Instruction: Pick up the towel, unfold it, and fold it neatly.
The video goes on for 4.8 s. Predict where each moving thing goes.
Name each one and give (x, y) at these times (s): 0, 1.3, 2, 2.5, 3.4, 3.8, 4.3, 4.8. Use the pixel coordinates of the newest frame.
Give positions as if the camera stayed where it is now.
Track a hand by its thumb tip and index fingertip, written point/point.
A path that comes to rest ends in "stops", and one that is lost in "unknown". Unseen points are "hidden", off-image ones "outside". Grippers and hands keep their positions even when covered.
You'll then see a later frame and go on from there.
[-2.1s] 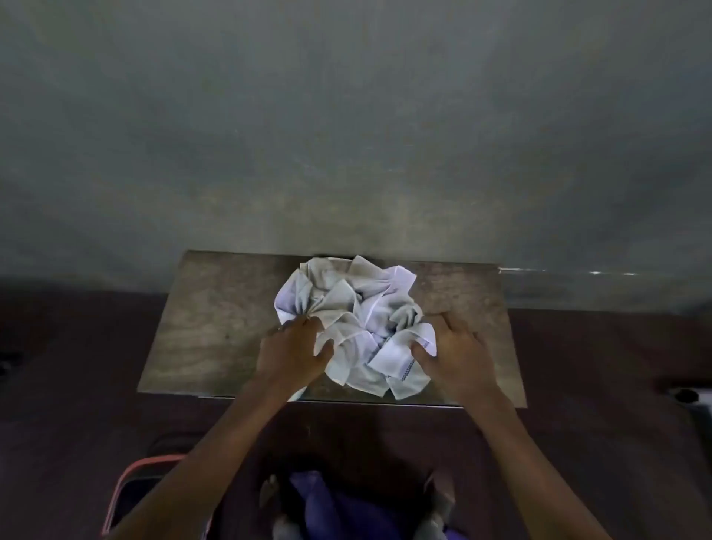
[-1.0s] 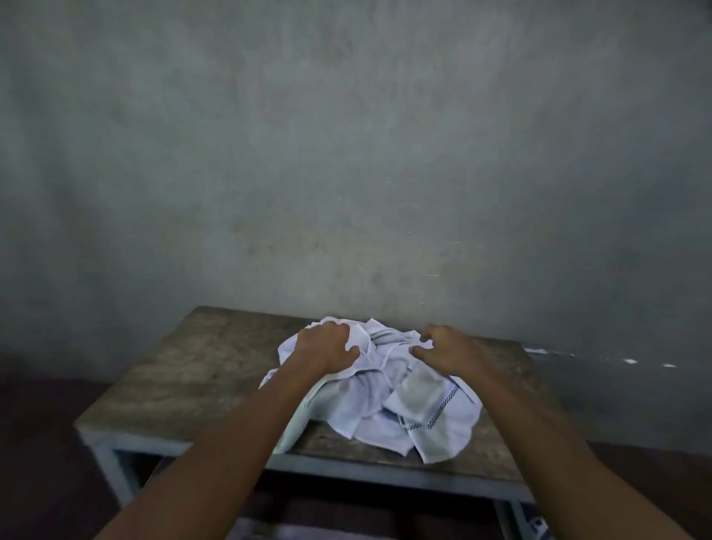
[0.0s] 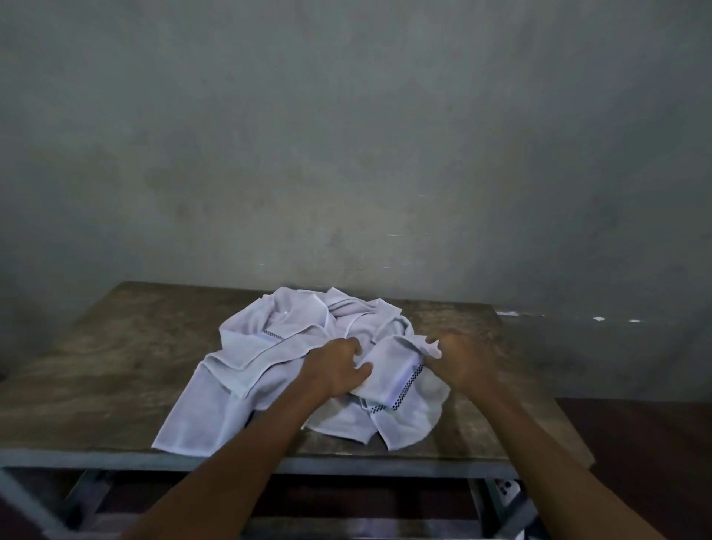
white towel with checkered stripe: (392, 371) (397, 272) (383, 205) (373, 219) (335, 191) (328, 411) (332, 375) (330, 384)
left hand: (372, 363)/(357, 353) (274, 154)/(266, 166) outside outside (106, 77)/(86, 64) (210, 366)/(201, 361) (268, 293)/(266, 295) (282, 307)/(279, 309)
right hand: (422, 355)/(429, 352) (517, 127)/(523, 133) outside outside (560, 92)/(563, 87) (459, 378)/(460, 378) (409, 304)/(408, 309) (395, 317)/(392, 318)

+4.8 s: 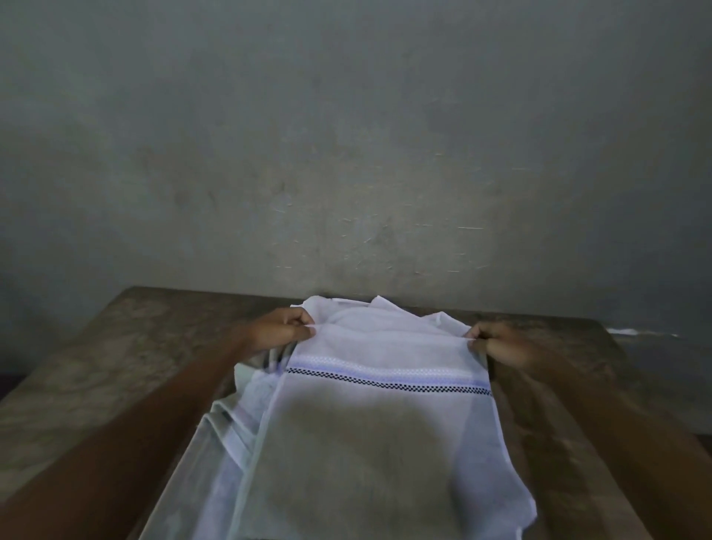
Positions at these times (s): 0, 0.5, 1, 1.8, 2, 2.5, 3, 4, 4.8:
white towel with checkered stripe: (380, 436) (383, 434) (386, 422) (543, 287) (550, 403) (590, 309) outside (529, 486) (620, 378)
left hand: (316, 332)/(311, 334) (320, 324)/(319, 325) (308, 300)/(302, 301) outside (156, 74)/(187, 75) (343, 143)/(354, 140) outside (417, 391)/(420, 380) (464, 303)/(474, 294)
right hand: (471, 344)/(468, 347) (474, 339)/(472, 342) (499, 325)/(493, 321) outside outside outside outside (670, 440)/(660, 442) outside

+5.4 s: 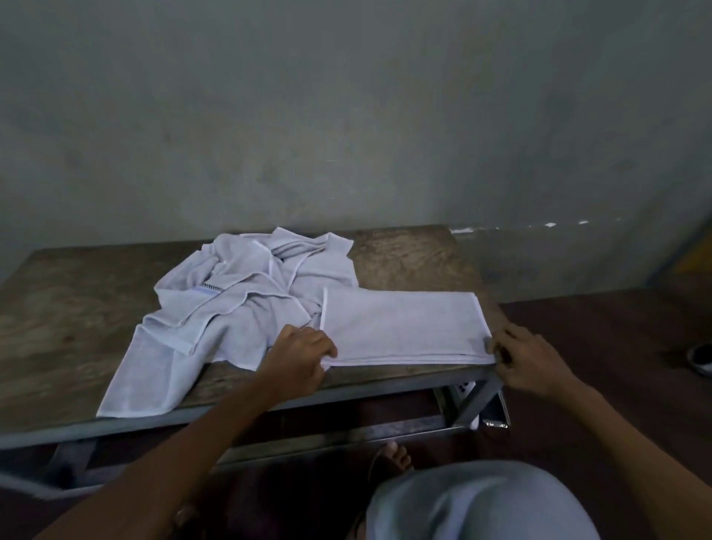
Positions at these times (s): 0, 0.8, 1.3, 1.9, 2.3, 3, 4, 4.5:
white towel with checkered stripe: (405, 327) (395, 327) (395, 327) (384, 332) (399, 325) (425, 321) (437, 327) (431, 323)
left hand: (320, 363)/(331, 355) (367, 328)/(349, 307) (311, 336)/(310, 330) (333, 340)/(327, 347) (370, 324)/(361, 311) (467, 353)/(460, 345) (412, 298)/(401, 293) (387, 314)/(387, 328)
right hand: (500, 360)/(499, 355) (445, 323)/(463, 299) (426, 299)/(429, 291) (333, 292)/(332, 287) (383, 261)/(383, 265) (451, 293)/(452, 285) (451, 322)/(461, 299) (431, 316)/(441, 290)

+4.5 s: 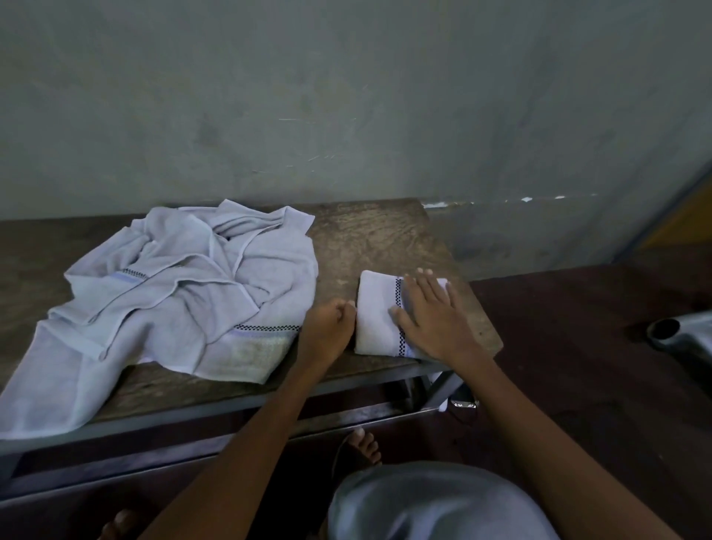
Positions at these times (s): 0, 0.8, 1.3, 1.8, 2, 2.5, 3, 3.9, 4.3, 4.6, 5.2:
white towel with checkered stripe: (395, 315) (395, 305) (395, 305) (395, 305) (395, 305) (395, 305) (395, 302) (389, 304) (389, 304) (391, 303) (375, 309)
left hand: (348, 301)/(348, 316) (372, 350)/(369, 346) (359, 333)/(359, 345) (404, 285)/(403, 272) (414, 288)/(415, 265) (411, 282)/(407, 265) (420, 285)/(412, 264) (379, 298)/(366, 271) (378, 305)/(358, 273) (365, 301)/(343, 273) (341, 291)/(325, 266)
right hand: (397, 304)/(409, 273) (380, 298)/(382, 273) (381, 297)/(383, 273) (450, 299)/(443, 302) (435, 326)/(433, 325) (421, 330)/(423, 327) (426, 335)/(433, 346) (418, 280)/(423, 263) (396, 288)/(419, 264) (417, 296)/(424, 289) (407, 294)/(405, 287)

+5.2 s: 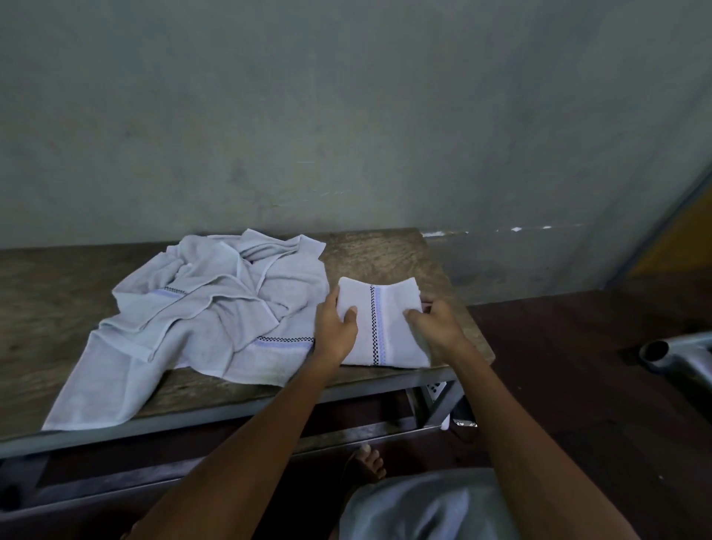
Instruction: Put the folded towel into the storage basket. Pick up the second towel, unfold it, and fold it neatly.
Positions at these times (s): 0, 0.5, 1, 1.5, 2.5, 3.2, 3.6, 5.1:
white towel with checkered stripe: (382, 323) (195, 345) outside outside outside outside hidden hidden
white towel with checkered stripe: (176, 318) (176, 318) (176, 318) (176, 318) (176, 318) (176, 318) (176, 318) (203, 290)
left hand: (352, 308)/(338, 287) (137, 329)/(109, 301) outside outside outside outside outside (99, 247)/(95, 266)
right hand: (409, 310)/(407, 305) (251, 302)/(247, 284) outside outside outside outside outside (125, 201)/(128, 211)

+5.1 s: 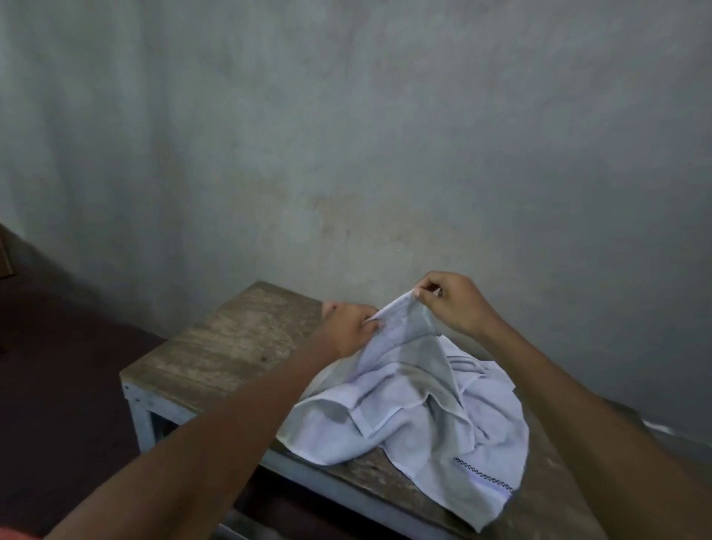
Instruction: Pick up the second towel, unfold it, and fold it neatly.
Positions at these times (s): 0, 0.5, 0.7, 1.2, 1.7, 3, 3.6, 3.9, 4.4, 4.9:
white towel with checkered stripe: (384, 373) (419, 361) (418, 367) (443, 316) (475, 300) (497, 359) (471, 420) (468, 420) (469, 429) (474, 430)
left hand: (381, 316)/(372, 328) (347, 329)/(349, 333) (350, 330)/(347, 333) (387, 192)/(392, 193) (410, 188)/(408, 193) (444, 214)/(448, 211) (385, 448)/(390, 442) (389, 456)/(388, 449) (385, 446)/(385, 438) (393, 425)/(395, 421)
right hand: (421, 290)/(421, 298) (516, 287)/(514, 291) (512, 316)/(508, 306) (583, 215)/(580, 220) (656, 191)/(666, 193) (677, 247)/(671, 247) (563, 508)/(568, 509) (555, 520)/(555, 516) (580, 510)/(564, 503) (589, 498)/(587, 495)

